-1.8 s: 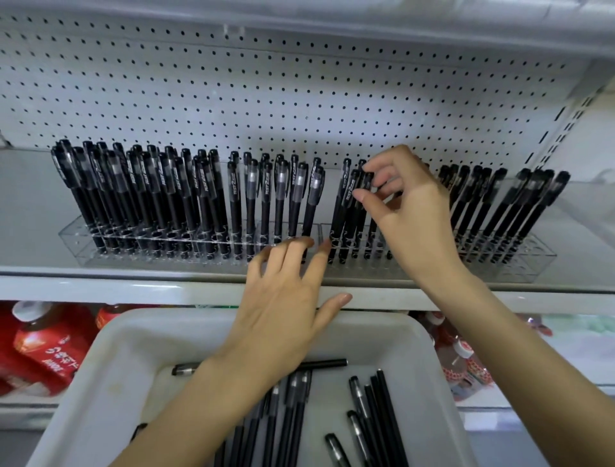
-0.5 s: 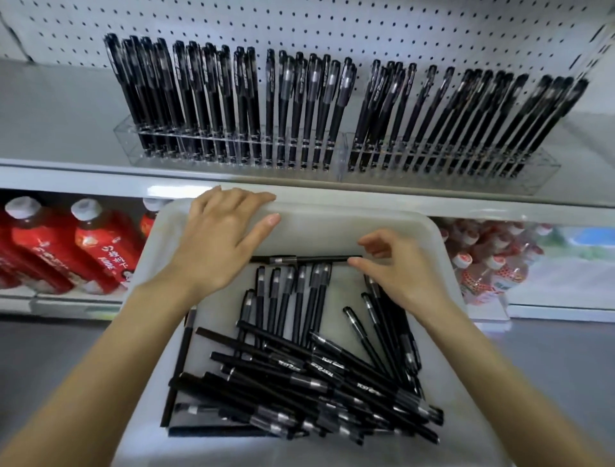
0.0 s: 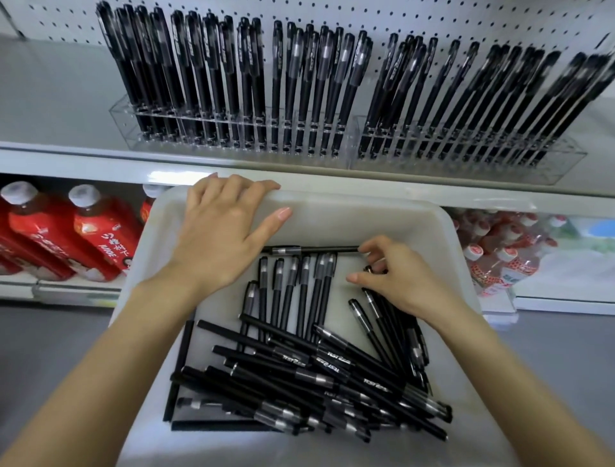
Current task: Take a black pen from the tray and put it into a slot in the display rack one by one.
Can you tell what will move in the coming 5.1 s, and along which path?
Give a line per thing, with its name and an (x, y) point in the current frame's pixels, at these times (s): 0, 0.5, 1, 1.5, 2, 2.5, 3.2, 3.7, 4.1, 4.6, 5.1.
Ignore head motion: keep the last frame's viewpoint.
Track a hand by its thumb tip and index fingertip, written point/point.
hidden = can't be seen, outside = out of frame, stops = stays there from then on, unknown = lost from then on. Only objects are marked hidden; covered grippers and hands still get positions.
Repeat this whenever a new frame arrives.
black capped pen: (384, 323) (384, 323) (375, 330) (392, 219) (462, 56) (421, 89) (427, 80) hidden hidden hidden hidden
left hand: (287, 206)/(275, 182) (288, 207)/(272, 184) (288, 207)/(271, 186) (312, 200)/(298, 170) (392, 172)/(369, 144) (398, 177)/(372, 142) (383, 151)/(371, 110) (284, 206)/(275, 185) (274, 204)/(269, 185) (275, 199)/(271, 185) (274, 199)/(270, 186)
right hand: (346, 273)/(357, 246) (347, 288)/(359, 278) (338, 303)/(353, 289) (413, 173)/(413, 154) outside (433, 50)/(442, 30) (430, 77)/(443, 35) (322, 275)/(324, 261) (314, 279)/(322, 247) (307, 286)/(316, 244) (304, 282)/(306, 246)

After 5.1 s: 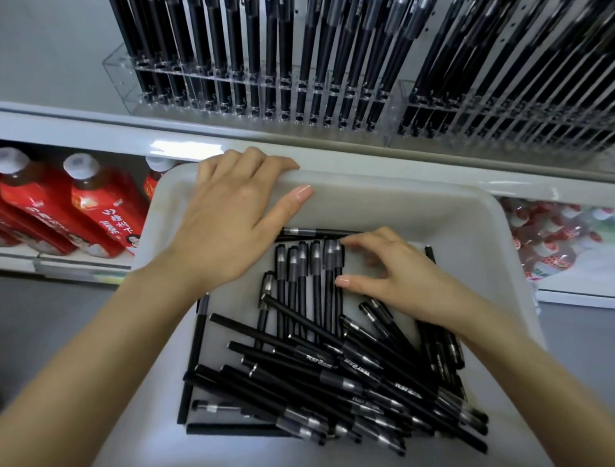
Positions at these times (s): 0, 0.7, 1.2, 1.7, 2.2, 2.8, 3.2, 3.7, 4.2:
black capped pen: (338, 287) (346, 288) (341, 287) (338, 291) (345, 284) (382, 249) outside outside (514, 40)
left hand: (307, 182)/(296, 164) (312, 181)/(300, 162) (312, 183)/(298, 163) (311, 184)/(296, 163) (310, 182)/(296, 162) (349, 158)/(337, 132) (482, 136)/(441, 102) (454, 144)/(426, 114) (458, 142)/(430, 109)
right hand: (332, 278)/(332, 235) (354, 247)/(335, 230) (367, 257)/(335, 252) (356, 249)/(339, 241) (342, 255)/(347, 242) (383, 219)/(387, 169) outside outside (504, 36)/outside

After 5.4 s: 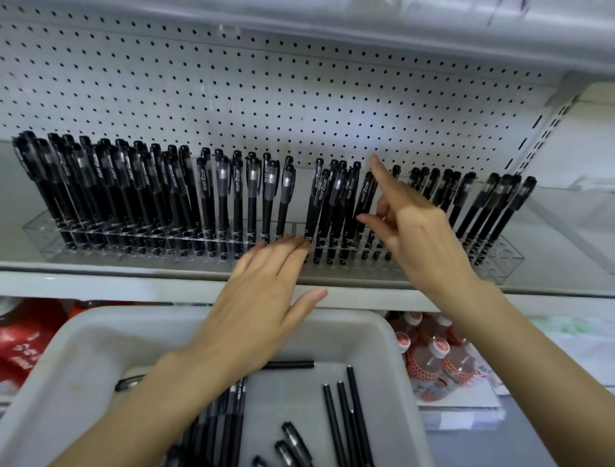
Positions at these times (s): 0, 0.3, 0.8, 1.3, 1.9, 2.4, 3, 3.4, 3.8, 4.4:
black capped pen: hidden outside outside outside (217, 448) (376, 264) (398, 192) (394, 197) (379, 207) (365, 213)
left hand: (329, 284)/(314, 243) (301, 307)/(284, 238) outside/(27, 374) outside/(35, 373) (156, 418)/(161, 321) (359, 315)/(367, 296) (350, 288)/(329, 260) stops
right hand: (362, 215)/(374, 152) (340, 267)/(336, 217) outside outside (230, 455)/(218, 463) (392, 249)/(411, 213) (401, 166)/(431, 144) (391, 173)/(416, 151) (377, 192)/(380, 157) (359, 190)/(356, 141)

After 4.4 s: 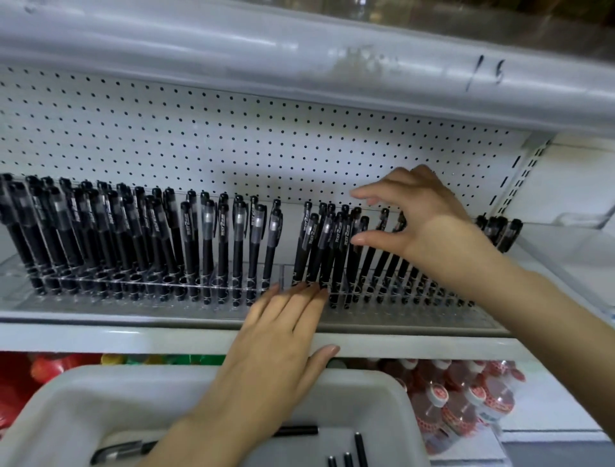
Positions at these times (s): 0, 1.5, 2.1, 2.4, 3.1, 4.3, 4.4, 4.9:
black capped pen: hidden hidden hidden hidden outside (384, 372) (437, 321) (410, 239)
left hand: (336, 342)/(320, 303) (333, 343)/(319, 304) (329, 332)/(310, 286) (332, 334)/(313, 287) outside (304, 355)/(320, 315) (331, 326)/(338, 297) (349, 338)/(339, 312)
right hand: (348, 235)/(344, 185) (330, 251)/(321, 202) (332, 259)/(326, 187) (327, 262)/(325, 181) outside (431, 330)/(427, 323) (475, 280)/(481, 254) (411, 210)/(448, 192)

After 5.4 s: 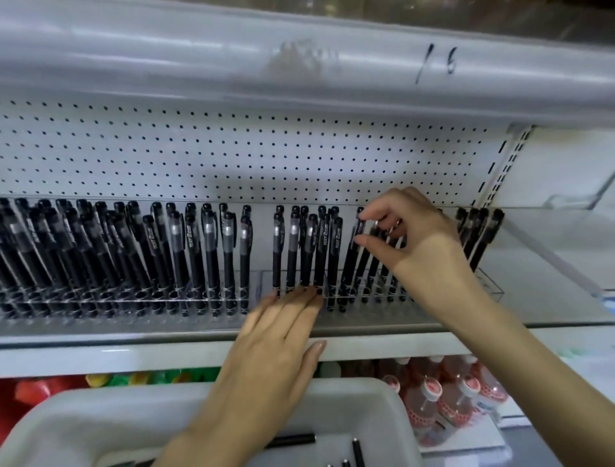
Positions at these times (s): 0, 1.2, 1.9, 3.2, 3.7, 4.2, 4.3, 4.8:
black capped pen: hidden outside outside (409, 230) (378, 255) (369, 261) (370, 261) hidden
left hand: (326, 340)/(323, 309) outside unknown
right hand: (355, 238)/(360, 221) outside outside (397, 216)/(442, 163) (372, 241)/(389, 195) (365, 259)/(372, 206) (369, 262)/(377, 204) outside

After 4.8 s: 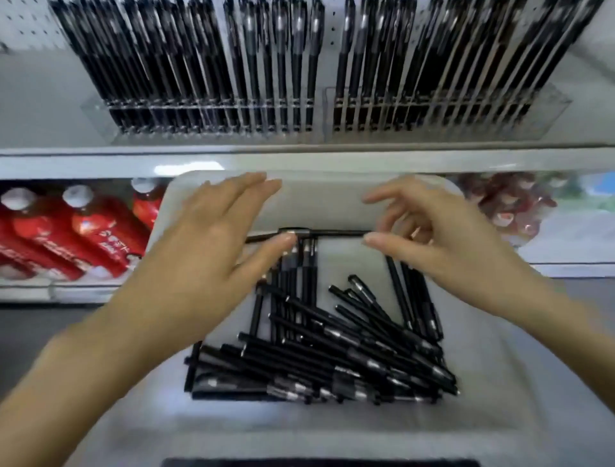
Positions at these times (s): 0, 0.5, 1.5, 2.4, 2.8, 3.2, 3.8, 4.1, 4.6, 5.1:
black capped pen: (377, 317) (360, 346) (360, 283) (487, 19) (499, 4) (489, 7) (460, 40) (449, 58) (462, 48) hidden
left hand: (295, 239)/(287, 181) (272, 409)/(262, 365) (346, 286)/(350, 270) (437, 110)/(404, 127) (428, 134)/(392, 115) (434, 124)/(395, 108) (429, 134)/(395, 110) (427, 130)/(394, 111) (416, 123)/(379, 85) (160, 254)/(146, 218)
right hand: (362, 239)/(360, 202) (339, 367)/(337, 311) (346, 294)/(358, 284) outside outside outside (462, 12)/outside (459, 27)/outside (484, 12)/outside (342, 308)/(353, 287)

